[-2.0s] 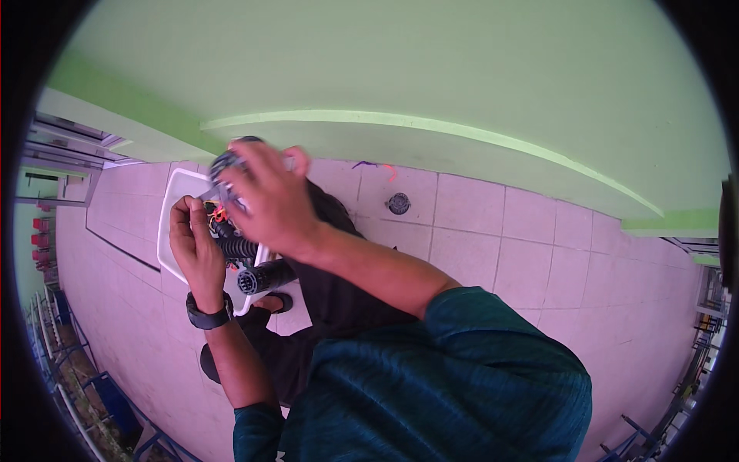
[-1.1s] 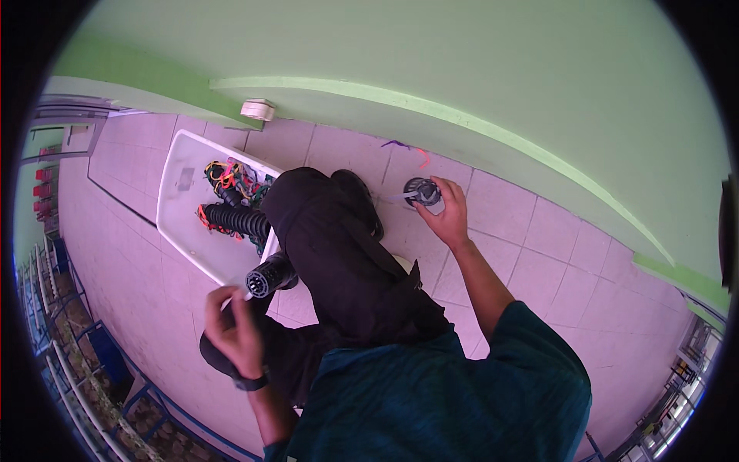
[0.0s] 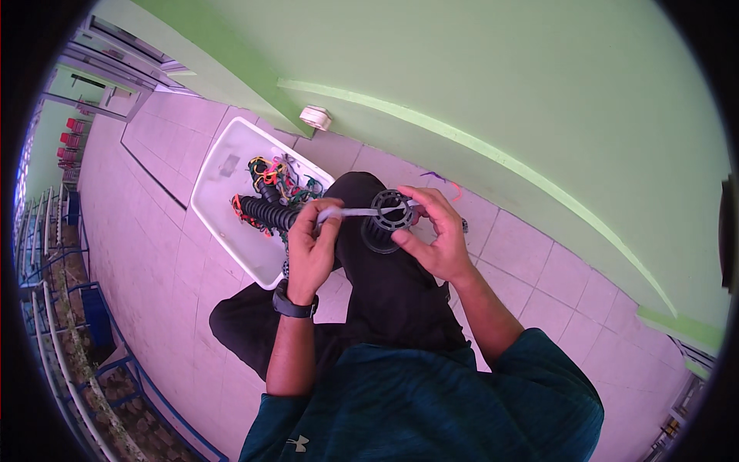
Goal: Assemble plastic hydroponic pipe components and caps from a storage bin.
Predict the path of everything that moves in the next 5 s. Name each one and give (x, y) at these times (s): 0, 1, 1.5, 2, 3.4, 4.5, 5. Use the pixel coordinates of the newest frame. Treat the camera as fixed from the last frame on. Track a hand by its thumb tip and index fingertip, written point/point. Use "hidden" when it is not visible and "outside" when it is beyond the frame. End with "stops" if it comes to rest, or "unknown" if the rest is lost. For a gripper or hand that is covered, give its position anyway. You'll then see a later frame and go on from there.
black slotted net pot: (389, 219) (381, 224) (377, 230) (471, 196) hidden hidden hidden
grey fabric wick strip: (363, 211) (411, 222) (404, 219) (468, 161) hidden hidden hidden
black slotted net pot: (299, 265) (299, 265) (299, 265) hidden (274, 280) (266, 297) (265, 299)
green fabric wick strip: hidden hidden hidden hidden hidden (205, 265) (177, 258)
long stack of black net pots: (317, 261) (317, 261) (317, 261) (317, 261) (286, 279) (272, 295) (268, 301)
tangle of coloured fabric strips: (299, 193) (299, 193) (299, 193) (299, 193) (299, 193) (268, 250) (250, 255)
left hand: (328, 214)/(337, 207) (381, 227)/(376, 223) (377, 227)/(375, 225) (314, 216)/(307, 200) (268, 291)/(251, 274) (275, 310)/(255, 289) (279, 311)/(259, 288)
right hand: (395, 229)/(406, 191) (403, 213)/(411, 226) (385, 249)/(391, 190) (467, 209)/(484, 181) (237, 230)/(232, 222) (210, 265)/(208, 262) (193, 272)/(190, 272)

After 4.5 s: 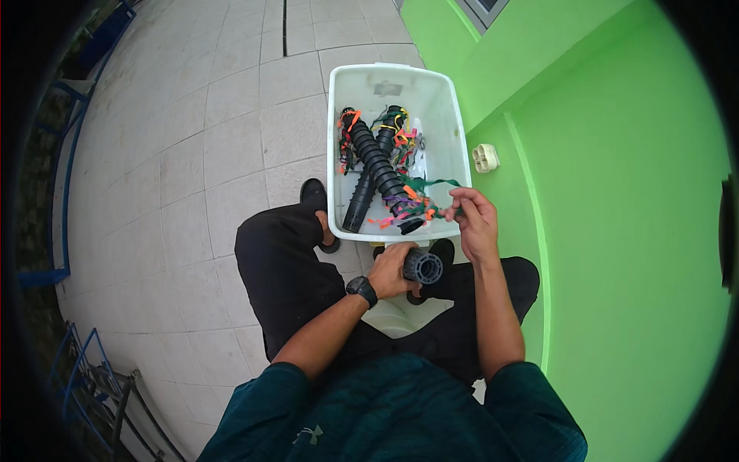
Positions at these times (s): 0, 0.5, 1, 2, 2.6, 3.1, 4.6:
black slotted net pot: (427, 268) (437, 276) (429, 276) (458, 300) (515, 311) (486, 302) (519, 318)
green fabric wick strip: (439, 184) (464, 153) (441, 180) hidden hidden (568, 313) (567, 327)
long stack of black net pots: (417, 264) (429, 277) (411, 277) (445, 301) (433, 314) (489, 343) hidden
tangle of coloured fabric strips: (412, 204) (416, 195) (417, 197) (426, 194) stops
left hand: (418, 285)/(415, 246) (420, 290)/(423, 250) (429, 190)/(421, 175) (447, 308)/(444, 276) (433, 338)/(429, 293) (469, 302)/(478, 282) (509, 322)/(514, 298)
right hand: (457, 199)/(449, 188) (460, 191)/(447, 180) (481, 169)/(469, 154) (463, 307)/(480, 291) (511, 315)/(541, 284) (576, 320)/(579, 298) (564, 327)/(575, 315)

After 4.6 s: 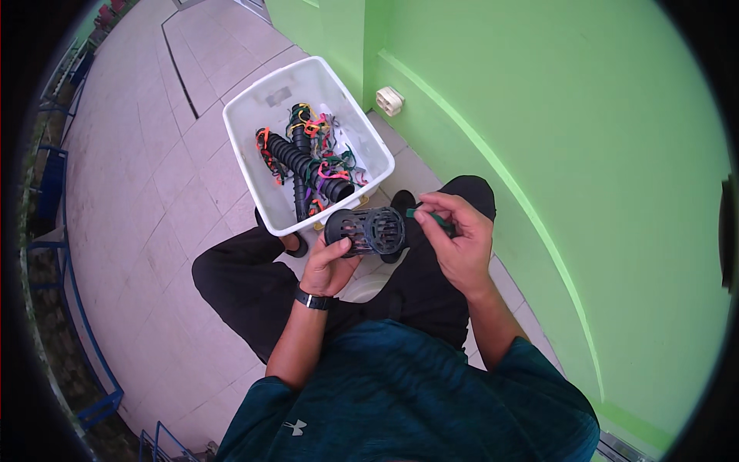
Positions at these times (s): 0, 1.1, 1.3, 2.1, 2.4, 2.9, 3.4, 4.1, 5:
black slotted net pot: (366, 232) (355, 244) (357, 262) (336, 253) (339, 240) (330, 241) (328, 235) (376, 187) (518, 240)
green fabric wick strip: (427, 216) (403, 229) (399, 247) (363, 257) (376, 221) (369, 237) (369, 230) (370, 221) (500, 240)
left hand: (346, 241)/(353, 216) (341, 258)/(359, 227) (340, 277)/(361, 239) (323, 250)/(340, 234) (319, 233)/(335, 218) (310, 237)/(326, 220) (310, 235)/(320, 216) (357, 222)/(349, 220) (437, 227)/(432, 222)
right hand: (424, 217)/(428, 196) (392, 233)/(394, 208) (380, 262)/(371, 213) (374, 266)/(371, 256) (391, 219)/(378, 213) (360, 241)/(357, 236) (351, 241)/(345, 240) (363, 225)/(370, 213) (508, 247)/(521, 236)

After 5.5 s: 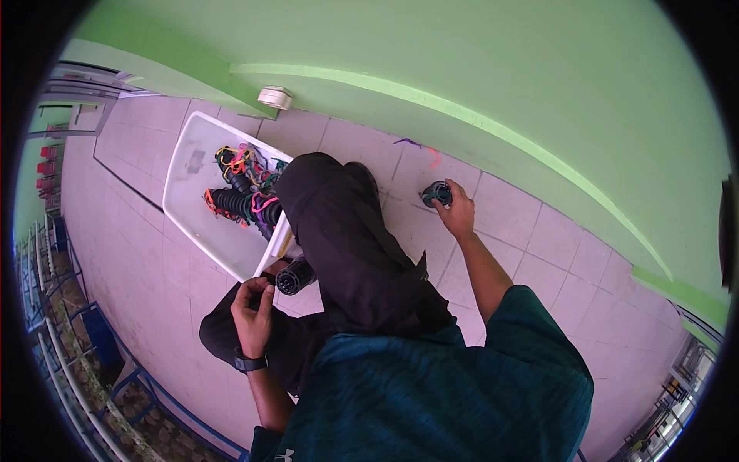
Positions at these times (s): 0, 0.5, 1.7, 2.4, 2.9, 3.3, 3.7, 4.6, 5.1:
black slotted net pot: (438, 194) (374, 229) hidden hidden hidden hidden hidden hidden hidden
long stack of black net pots: (294, 276) (294, 276) (247, 342) outside outside outside hidden hidden hidden
left hand: (268, 289)/(265, 286) (198, 307)/(194, 302) (187, 372)/(186, 368) outside outside unknown
right hand: (433, 204)/(446, 182) (357, 188)/(366, 163) (218, 377)/(211, 358) unknown

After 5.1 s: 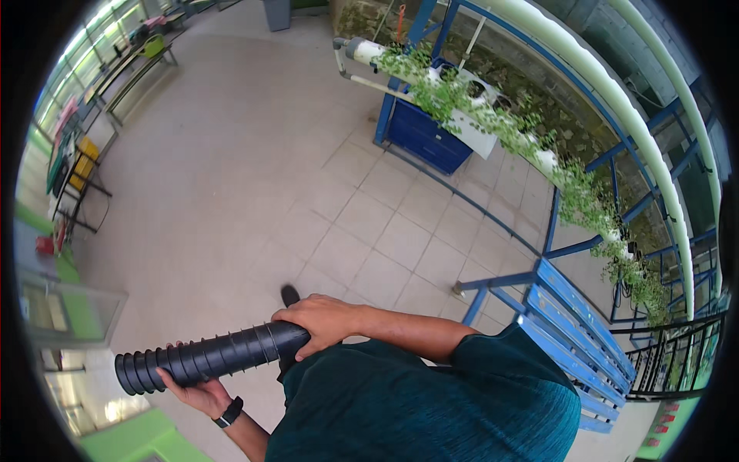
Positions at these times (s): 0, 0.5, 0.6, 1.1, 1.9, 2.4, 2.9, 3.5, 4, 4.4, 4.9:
long stack of black net pots: (211, 357) (208, 22) (221, 11) outside outside (371, 15) (370, 16) (369, 16) (368, 14) (368, 13) outside
white reservoir lid: (471, 121) (471, 121) (471, 121) (471, 121) (433, 41) (439, 64) (456, 65) (452, 62) (452, 61) (443, 57) (455, 52)
left hand: (157, 366)/(165, 343) (200, 14)/(203, 13) (215, 6)/(217, 6) outside outside (373, 13)/(370, 17) (372, 14)/(370, 19) (371, 14)/(368, 18) (370, 13)/(368, 17) (370, 11)/(369, 15) outside
right hand: (303, 353)/(278, 319) (231, 45)/(238, 36) (239, 29)/(245, 23) outside (404, 29)/(409, 29) (422, 46)/(428, 45) (431, 42)/(434, 44) (428, 42)/(431, 42) (427, 41)/(430, 41) (420, 41)/(424, 42) (354, 7)/(357, 10)

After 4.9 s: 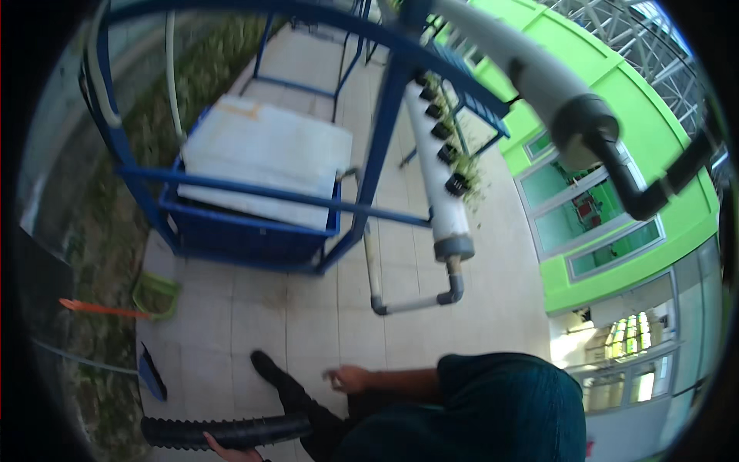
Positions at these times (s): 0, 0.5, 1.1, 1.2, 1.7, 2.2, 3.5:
long stack of black net pots: (225, 434) (487, 440) (479, 297) (474, 269) (446, 223) (406, 200) (567, 150)
left hand: (204, 437)/(207, 425) (479, 459)/(472, 440) (475, 280)/(466, 264) (461, 261)/(458, 252) (428, 210)/(437, 210) (426, 221)/(428, 217) (567, 142)/(564, 146)
right hand: (334, 389)/(325, 377) (545, 353)/(543, 348) (532, 303)/(528, 300) (531, 296)/(528, 293) (526, 277)/(523, 277) (527, 277)/(524, 277) (574, 218)/(572, 220)

